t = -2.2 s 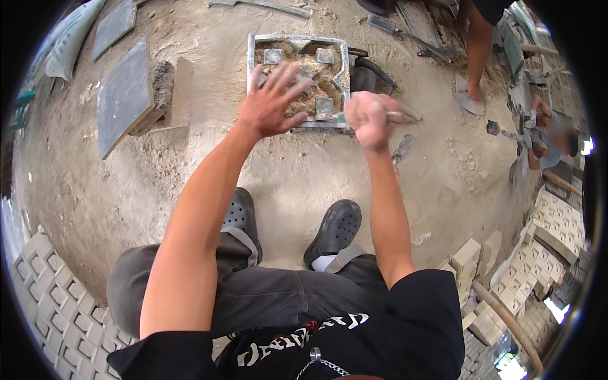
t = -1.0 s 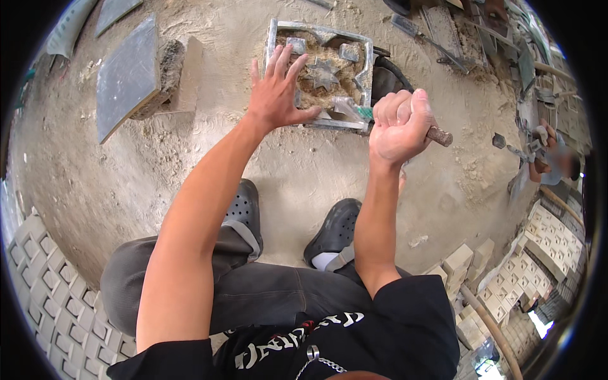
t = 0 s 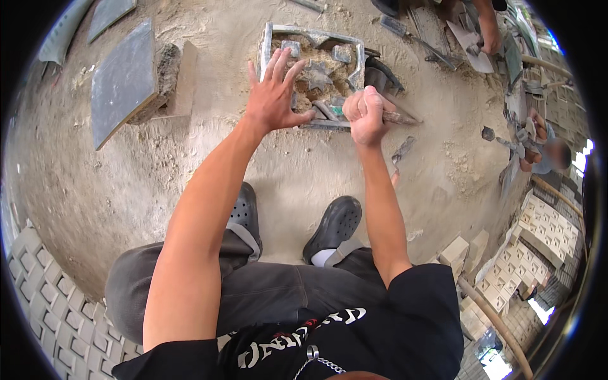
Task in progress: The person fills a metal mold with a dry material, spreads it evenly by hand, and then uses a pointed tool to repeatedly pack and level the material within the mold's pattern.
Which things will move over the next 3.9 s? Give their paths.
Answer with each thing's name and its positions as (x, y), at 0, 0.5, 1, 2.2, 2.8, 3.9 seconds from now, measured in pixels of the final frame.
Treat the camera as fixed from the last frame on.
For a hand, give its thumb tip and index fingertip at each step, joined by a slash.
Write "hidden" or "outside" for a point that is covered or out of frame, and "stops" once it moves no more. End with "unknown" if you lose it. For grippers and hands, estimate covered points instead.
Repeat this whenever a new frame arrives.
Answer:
metal tamping tool with green band: (353, 112) (354, 116) (406, 110) (397, 111) (370, 94) (375, 89)
left hand: (314, 113)/(303, 62) (314, 113)/(303, 60) (311, 111)/(302, 60) (310, 111)/(316, 77) (314, 110)/(319, 76) (320, 114)/(323, 74)
right hand: (369, 87)/(369, 115) (372, 93)/(368, 120) (441, 90)/(431, 120) (442, 84)/(412, 113) (391, 76)/(388, 105) (410, 67)/(390, 83)

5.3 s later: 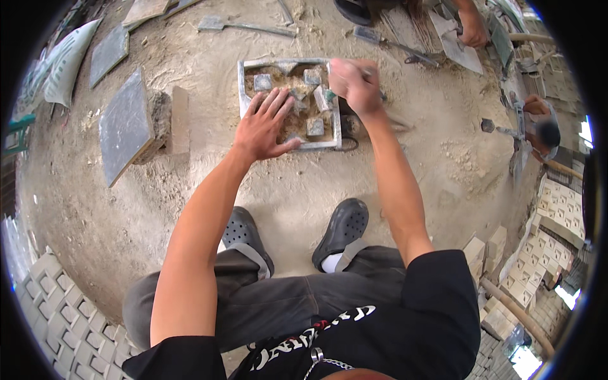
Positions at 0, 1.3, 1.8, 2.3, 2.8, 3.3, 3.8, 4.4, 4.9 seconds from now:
metal tamping tool with green band: (344, 94) (353, 102) (339, 84) (335, 63) (315, 58) (333, 55) (321, 62) (354, 91) (371, 56)
right hand: (337, 63)/(351, 92) (371, 63)/(361, 92) (354, 48)/(346, 74) (341, 18)/(341, 49) (329, 19)/(316, 44) (356, 19)/(342, 36) (334, 25)/(321, 49) (367, 54)/(369, 85) (402, 22)/(383, 46)

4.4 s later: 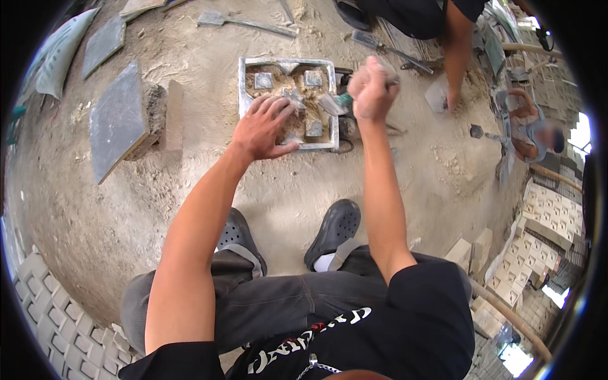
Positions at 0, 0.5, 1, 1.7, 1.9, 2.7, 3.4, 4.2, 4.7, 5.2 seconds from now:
metal tamping tool with green band: (356, 93) (376, 61) (349, 58) (341, 74) (328, 87) (353, 70) (350, 82) (344, 68) (345, 79) (335, 77)
right hand: (372, 58)/(371, 89) (407, 30)/(388, 52) (370, 24)/(352, 44) (346, 42)/(339, 64) (318, 58)/(323, 76) (364, 45)/(369, 71) (359, 45)/(363, 80) (347, 33)/(357, 64) (338, 52)/(355, 81) (338, 41)/(348, 76)

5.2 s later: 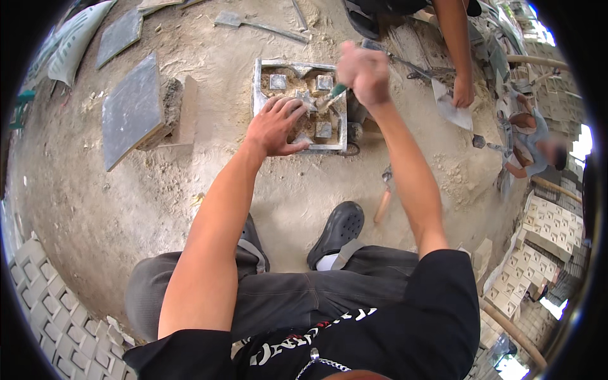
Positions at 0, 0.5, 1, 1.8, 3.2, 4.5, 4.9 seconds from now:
metal tamping tool with green band: (348, 83) (356, 111) (361, 98) (375, 61) (377, 76) (342, 95) (352, 72)
right hand: (352, 50)/(360, 82) (366, 85)/(357, 105) (376, 67)/(374, 95) (395, 34)/(395, 63) (405, 46)/(383, 65) (353, 76)/(358, 99) (374, 35)/(365, 63)

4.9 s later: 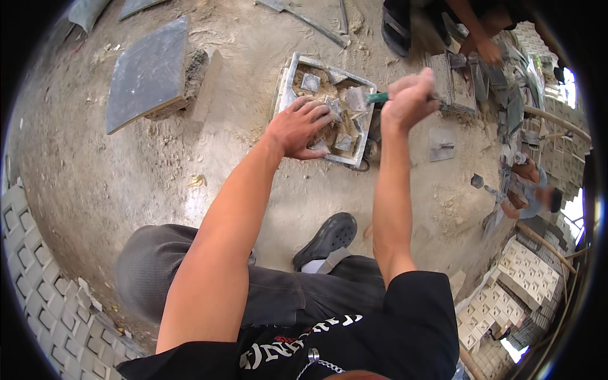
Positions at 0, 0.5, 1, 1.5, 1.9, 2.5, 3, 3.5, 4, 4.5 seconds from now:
metal tamping tool with green band: (393, 97) (386, 87) (363, 77) (373, 68) (356, 83) (362, 63) (340, 40) (352, 47) (348, 62) (337, 50)
left hand: (324, 151)/(334, 112) (326, 151)/(335, 112) (328, 151)/(336, 118) (324, 152)/(332, 118) (326, 152)/(336, 118) (325, 150)/(334, 116) (323, 152)/(333, 119) (312, 125)/(293, 85) (299, 151)/(273, 89) (295, 154)/(274, 91)
right hand: (426, 68)/(409, 93) (417, 58)/(390, 74) (390, 45)/(372, 69) (387, 35)/(369, 63) (380, 56)/(365, 77) (376, 33)/(361, 60) (342, 6)/(354, 38) (349, 14)/(349, 47) (337, 24)/(336, 52) (336, 23)/(339, 53)

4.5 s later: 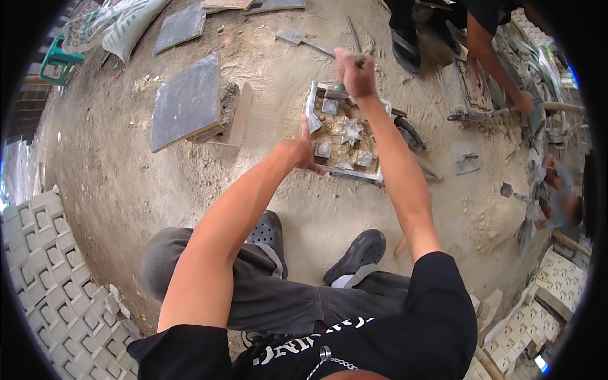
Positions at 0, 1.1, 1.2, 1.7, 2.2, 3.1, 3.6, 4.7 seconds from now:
metal tamping tool with green band: (347, 78) (349, 108) (336, 107) (352, 75) (332, 81) (368, 97) (362, 101) (353, 112)
right hand: (341, 54)/(348, 80) (367, 69)/(357, 93) (345, 74)/(337, 96) (360, 39)/(364, 75) (328, 46)/(327, 72) (381, 63)/(384, 94) (361, 68)/(369, 102) (354, 82)/(357, 112)

